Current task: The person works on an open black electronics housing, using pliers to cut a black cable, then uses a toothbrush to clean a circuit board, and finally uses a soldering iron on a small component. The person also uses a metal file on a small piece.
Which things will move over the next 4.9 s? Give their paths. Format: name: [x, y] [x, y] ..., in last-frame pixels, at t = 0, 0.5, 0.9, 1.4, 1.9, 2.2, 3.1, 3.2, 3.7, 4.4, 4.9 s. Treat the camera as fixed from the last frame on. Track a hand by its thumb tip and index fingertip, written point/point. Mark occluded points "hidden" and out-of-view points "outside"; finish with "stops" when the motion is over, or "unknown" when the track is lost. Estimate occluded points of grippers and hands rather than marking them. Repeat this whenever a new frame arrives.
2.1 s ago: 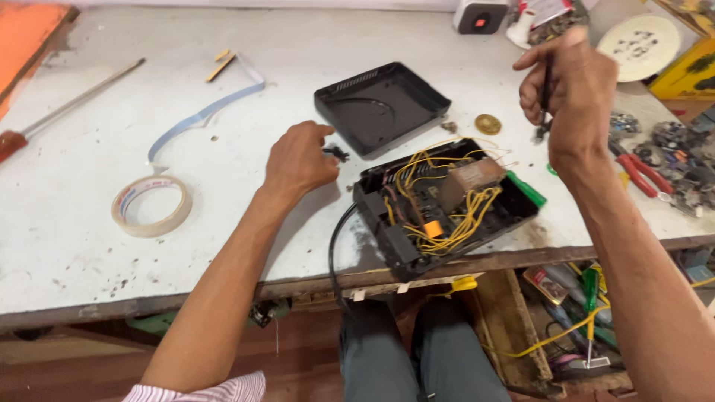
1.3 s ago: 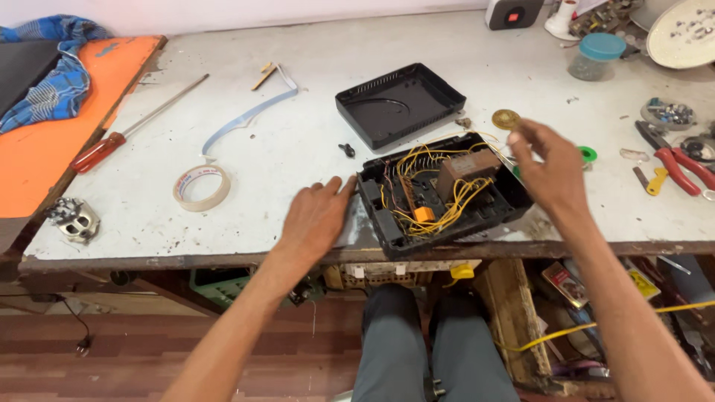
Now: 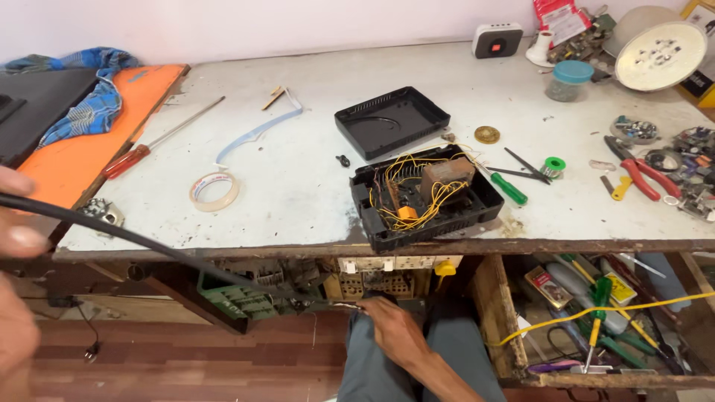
black power cable with plug: [168, 252] [287, 303] [284, 290] [280, 240] [333, 206] [326, 100] [356, 104] stops
open black electronics housing: [425, 198] [425, 198] [425, 198] [425, 198] [425, 198] [425, 198] [425, 198] [440, 194] [438, 189] [443, 192] [448, 197]
right hand: [376, 315]/[366, 307] [353, 305]/[333, 286] [297, 285]/[299, 236] [358, 297]/[340, 290] [406, 166]/[368, 169] [466, 251]/[457, 232] [478, 242]/[525, 156] [475, 245]/[525, 159] [470, 221]/[523, 155] [479, 229]/[496, 166] [483, 231]/[503, 171]

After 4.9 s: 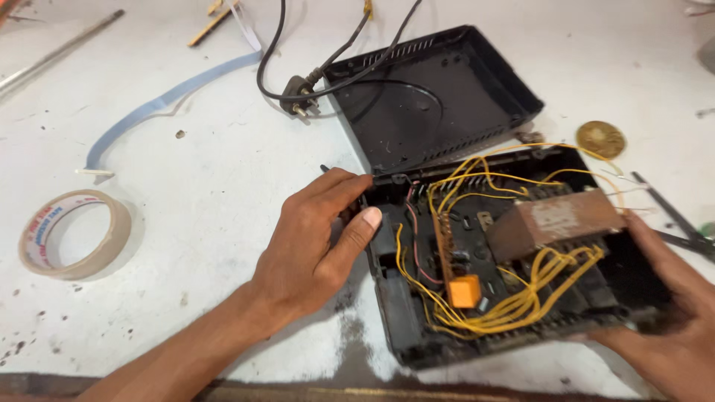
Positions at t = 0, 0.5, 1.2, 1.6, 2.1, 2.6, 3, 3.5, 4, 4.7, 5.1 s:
open black electronics housing: [514, 255] [542, 226] [517, 207] [519, 213] [517, 213] [513, 219] [517, 222] [528, 219] [530, 256] [528, 272] [526, 270]
small circuit board with orange relay: [452, 262] [481, 243] [465, 229] [465, 232] [459, 226] [466, 232] [469, 237] [469, 239] [466, 270] [471, 286] [471, 284]
left hand: [373, 212]/[375, 188] [393, 190]/[405, 144] [389, 176]/[411, 129] [386, 180]/[412, 129] [387, 182]/[412, 108] [392, 190]/[419, 132] [393, 193]/[424, 131] [394, 186]/[420, 132] [382, 214]/[402, 173] [376, 226]/[395, 183] [376, 225]/[396, 183]
right hand: [571, 321]/[626, 219] [602, 295]/outside [583, 281]/[710, 173] [584, 288]/[647, 173] [592, 274]/[616, 194] [610, 265]/[624, 205] [616, 267]/[629, 206] [624, 271]/[635, 208] [642, 295]/[645, 220] [669, 304]/[658, 230] [668, 301]/[656, 231]

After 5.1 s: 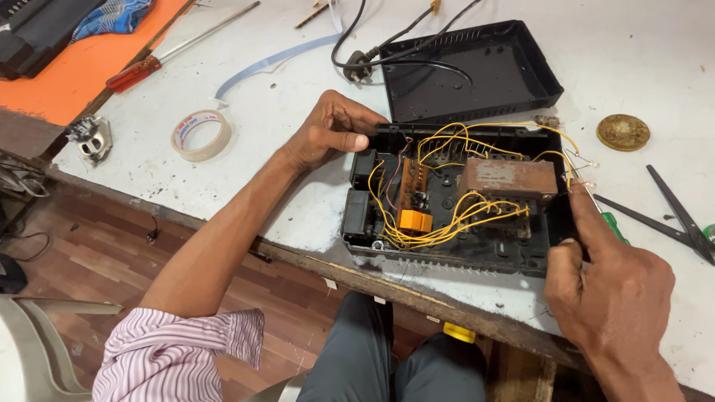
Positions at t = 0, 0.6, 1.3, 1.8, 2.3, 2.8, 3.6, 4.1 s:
open black electronics housing: [460, 198] [458, 199] [482, 208] [481, 200] stops
left hand: [362, 151]/[388, 128] [372, 145]/[390, 128] [386, 156]/[404, 117] [397, 159]/[404, 157] [393, 159]/[420, 96] [390, 174]/[397, 166] [395, 178]/[394, 186] [379, 179]/[395, 176]
right hand: [581, 246]/[582, 186] [581, 239]/[596, 174] [613, 209]/[619, 170] [617, 200]/[622, 166] [612, 206]/[618, 167] [610, 194]/[619, 153] [614, 194]/[626, 152] [506, 196]/[530, 146]

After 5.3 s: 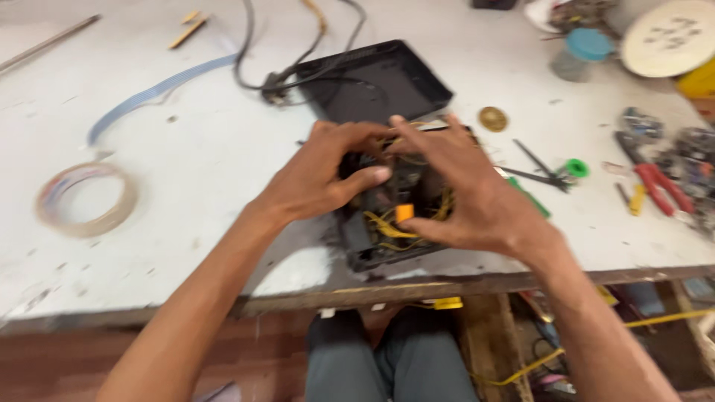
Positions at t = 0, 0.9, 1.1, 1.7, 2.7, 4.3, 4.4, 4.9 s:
small circuit board with orange relay: [399, 195] [396, 191] [386, 189] [377, 192] [400, 210] [406, 206] stops
pink and purple toothbrush: hidden [549, 368] [549, 368] [549, 368] hidden [601, 305] [580, 248] [545, 179]
green and yellow screwdriver: hidden [605, 309] [605, 309] [586, 310] hidden [565, 322] stops
left hand: [388, 177]/[392, 135] [382, 184]/[392, 154] [371, 181]/[384, 149] [361, 186]/[373, 154] [386, 196]/[390, 169] [393, 199]/[404, 174] stops
right hand: [403, 225]/[397, 120] [695, 278]/[689, 263] [644, 326]/[635, 315] [586, 333]/[582, 317] [543, 369]/[538, 363] [667, 297]/[638, 297] [607, 235]/[578, 244] [565, 176]/[572, 168]

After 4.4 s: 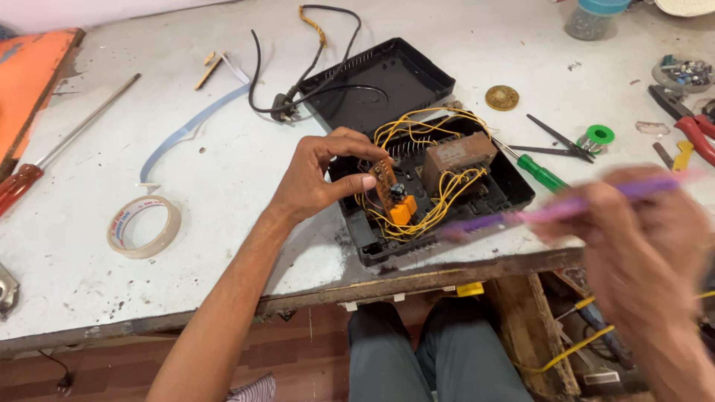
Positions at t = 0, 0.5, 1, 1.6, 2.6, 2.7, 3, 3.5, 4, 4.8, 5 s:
pink and purple toothbrush: [570, 208] [523, 140] [493, 138] [481, 113] [533, 188] [545, 230] [459, 227] [456, 220] [407, 226] [406, 219] [415, 210]
right hand: [605, 189]/[576, 205] [549, 132]/[555, 122] [521, 124]/[551, 81] [502, 103]/[534, 40] [561, 204]/[565, 185] [538, 232]/[550, 214] [464, 250]/[474, 251] [384, 213]/[398, 200] [385, 210]/[393, 192] [389, 201]/[387, 194] [396, 199]/[396, 191]

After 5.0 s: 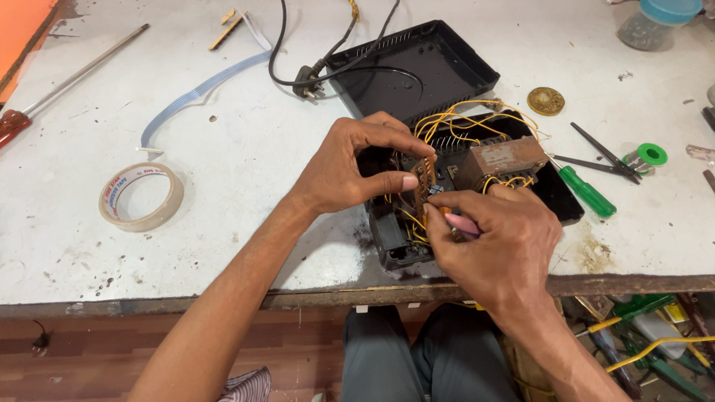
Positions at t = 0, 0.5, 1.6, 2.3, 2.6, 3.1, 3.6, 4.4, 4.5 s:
small circuit board with orange relay: [428, 186] [427, 186] [430, 194] [433, 197] [439, 198] stops
pink and purple toothbrush: [464, 224] [458, 228] [530, 215] [573, 246] [590, 275] [545, 341] [616, 354] [600, 352] [586, 370]
tiny metal component: hidden hidden hidden [497, 214] [511, 236] [493, 309] [466, 285] [448, 264] [450, 263]
left hand: [414, 188]/[426, 157] [413, 189]/[426, 157] [414, 186]/[426, 158] [407, 183]/[420, 158] [405, 145]/[416, 83] [474, 322]/[506, 309] [454, 291]/[469, 277] [436, 270]/[434, 252] [438, 270]/[436, 252]
right hand: [438, 207]/[441, 199] [422, 215]/[430, 200] [485, 190]/[482, 185] [508, 218]/[509, 213] [527, 243]/[529, 229] [491, 310]/[492, 293] [589, 295]/[559, 282] [589, 359]/[602, 351] [570, 378]/[583, 369]

